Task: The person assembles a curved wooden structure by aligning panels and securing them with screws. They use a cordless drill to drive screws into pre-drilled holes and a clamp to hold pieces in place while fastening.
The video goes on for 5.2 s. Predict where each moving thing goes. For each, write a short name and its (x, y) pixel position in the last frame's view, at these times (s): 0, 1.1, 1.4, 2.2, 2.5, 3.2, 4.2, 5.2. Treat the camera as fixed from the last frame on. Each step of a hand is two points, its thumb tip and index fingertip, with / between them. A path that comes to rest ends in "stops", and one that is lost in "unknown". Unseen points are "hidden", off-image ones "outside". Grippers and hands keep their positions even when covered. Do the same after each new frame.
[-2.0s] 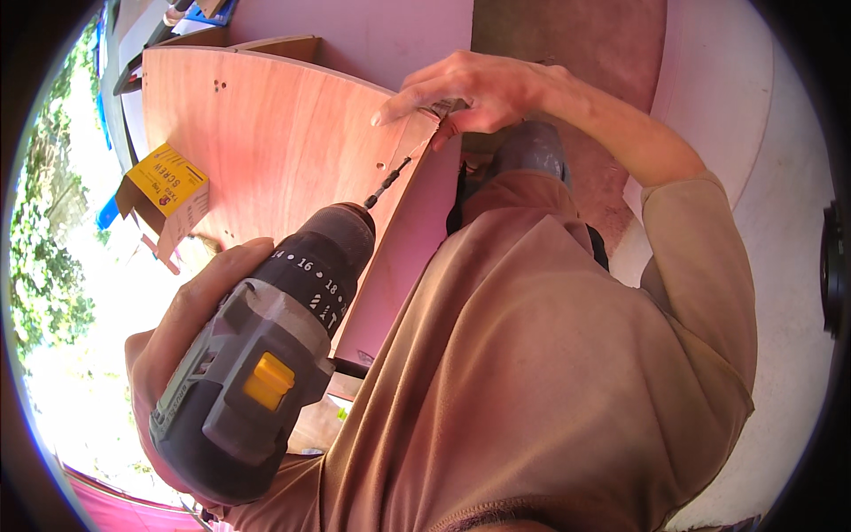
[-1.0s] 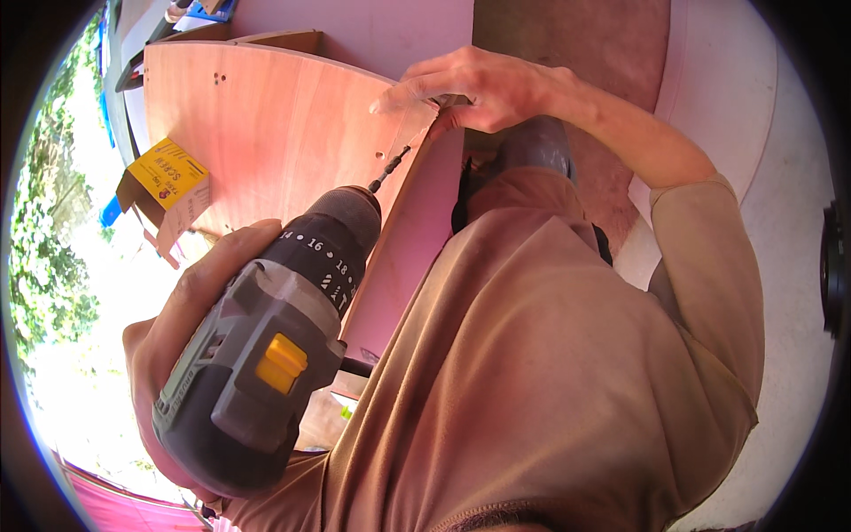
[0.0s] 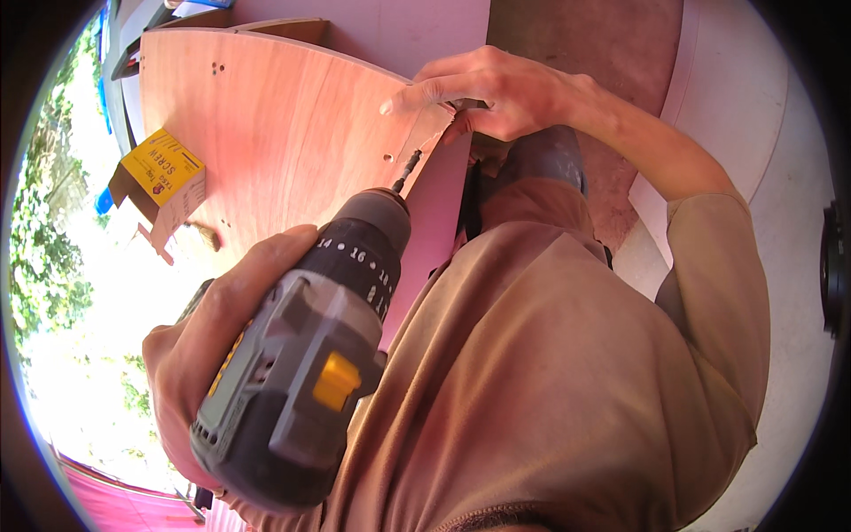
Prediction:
grey and yellow cordless drill: (306, 348) (311, 298) (351, 323) (320, 383) (323, 377) (310, 381) (276, 349) (264, 338)
small black screw: hidden hidden (228, 410) (241, 324) (245, 307) (219, 512) (311, 274) (354, 169)
left hand: (322, 326)/(293, 243) (339, 342)/(323, 235) (357, 348)/(326, 288) (334, 390)/(308, 372) (341, 383)/(315, 367) (329, 389)/(297, 360) (317, 392)/(249, 308) (300, 381)/(243, 297)
right hand: (453, 112)/(389, 111) (444, 125)/(386, 106) (460, 104)/(409, 65) (262, 272)/(245, 268) (251, 264)/(241, 260) (293, 182)/(283, 184) (386, 158)/(353, 141) (384, 167)/(367, 145)

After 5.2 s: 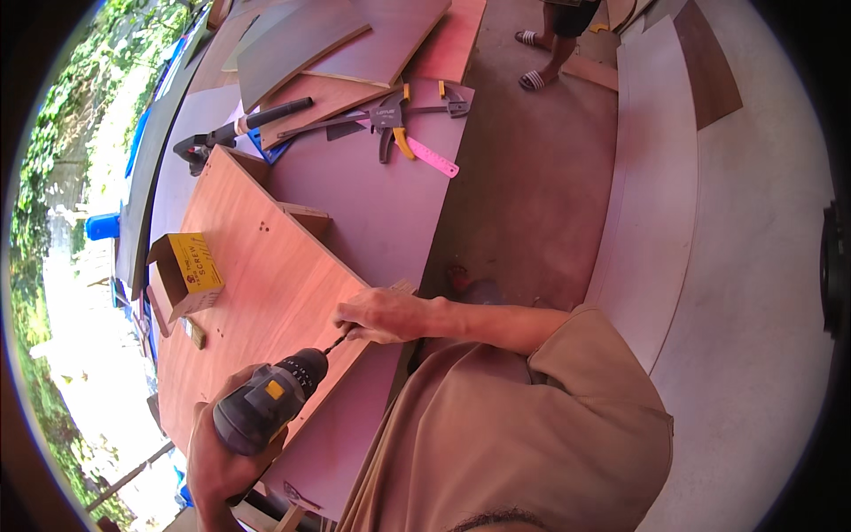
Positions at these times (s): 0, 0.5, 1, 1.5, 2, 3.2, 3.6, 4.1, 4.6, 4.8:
grey and yellow cordless drill: (266, 402) (276, 400) (271, 407) (267, 412) (268, 413) (285, 407) (292, 406) (290, 383) (214, 439) (217, 447)
left hand: (280, 434)/(260, 375) (287, 428)/(271, 373) (282, 432)/(271, 373) (279, 428)/(266, 368) (287, 426)/(271, 361) (298, 407)/(282, 359) (301, 410)/(290, 355) (290, 411)/(291, 350) (229, 437)/(199, 428) (226, 436)/(217, 433)
right hand: (350, 336)/(343, 320) (355, 331)/(349, 320) (383, 345)/(374, 291) (378, 349)/(385, 303) (372, 336)/(386, 304) (369, 342)/(392, 306) (370, 339)/(392, 305) (379, 324)/(380, 291) (335, 243)/(341, 223) (195, 303)/(197, 287)

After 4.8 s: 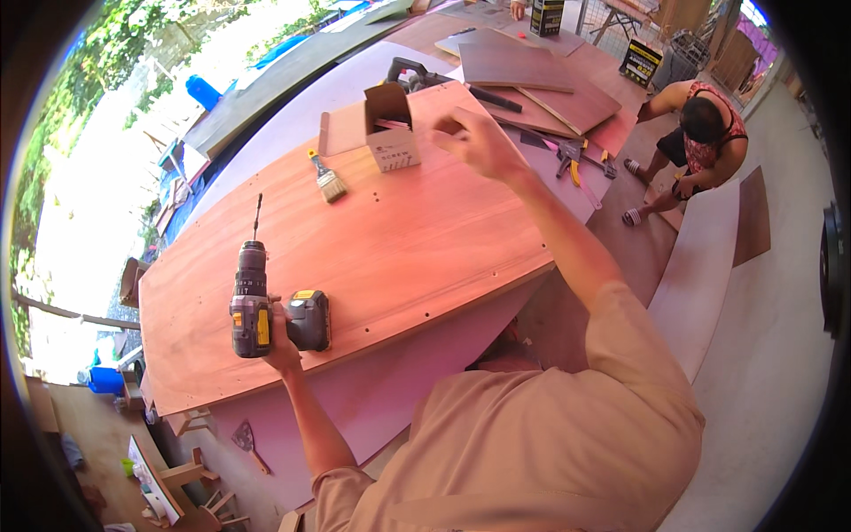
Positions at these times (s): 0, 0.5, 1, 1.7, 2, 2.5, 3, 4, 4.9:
grey and yellow cordless drill: (251, 309) (255, 294) (252, 292) (362, 287) (435, 285) (459, 273) (472, 275) (488, 255) (479, 270)
small black screw: hidden hidden (430, 76) (501, 239) (503, 246) (493, 254) (482, 284) (517, 242) (500, 234)
left hand: (278, 304)/(267, 294) (279, 296)/(272, 289) (277, 294)/(272, 289) (383, 313)/(365, 273) (440, 315)/(441, 251) (471, 300)/(458, 237) (481, 300)/(471, 246) (477, 307)/(473, 274) (459, 313)/(450, 299)
right hand: (434, 138)/(436, 133) (388, 109)/(390, 106) (433, 72)/(426, 75) (497, 243)/(494, 234) (502, 252)/(499, 244) (499, 257)/(495, 251) (492, 290)/(487, 281) (507, 236)/(520, 206) (494, 252)/(490, 225)

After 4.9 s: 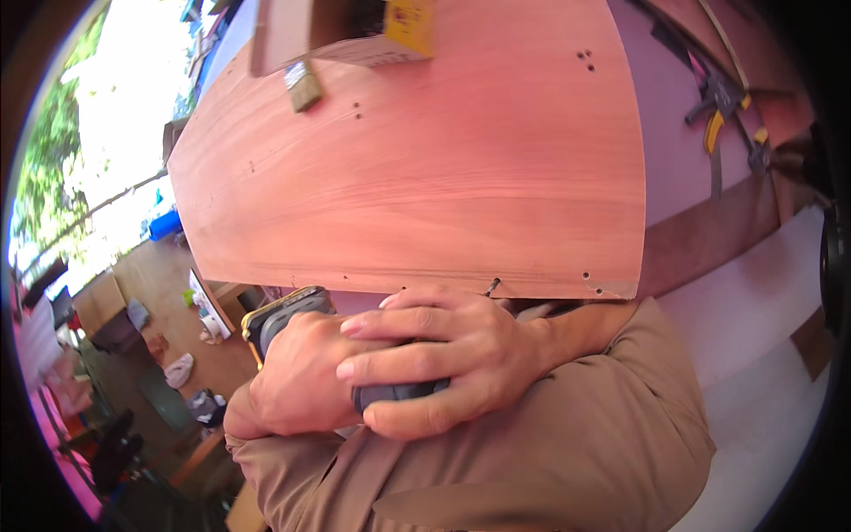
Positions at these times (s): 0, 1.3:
grey and yellow cordless drill: (406, 372) (351, 388)
yellow cardboard screw box: (366, 29) (348, 232)
left hand: (382, 385)/(385, 356) (362, 393)/(349, 386)
right hand: (391, 419)/(381, 415) (357, 222)/(376, 214)

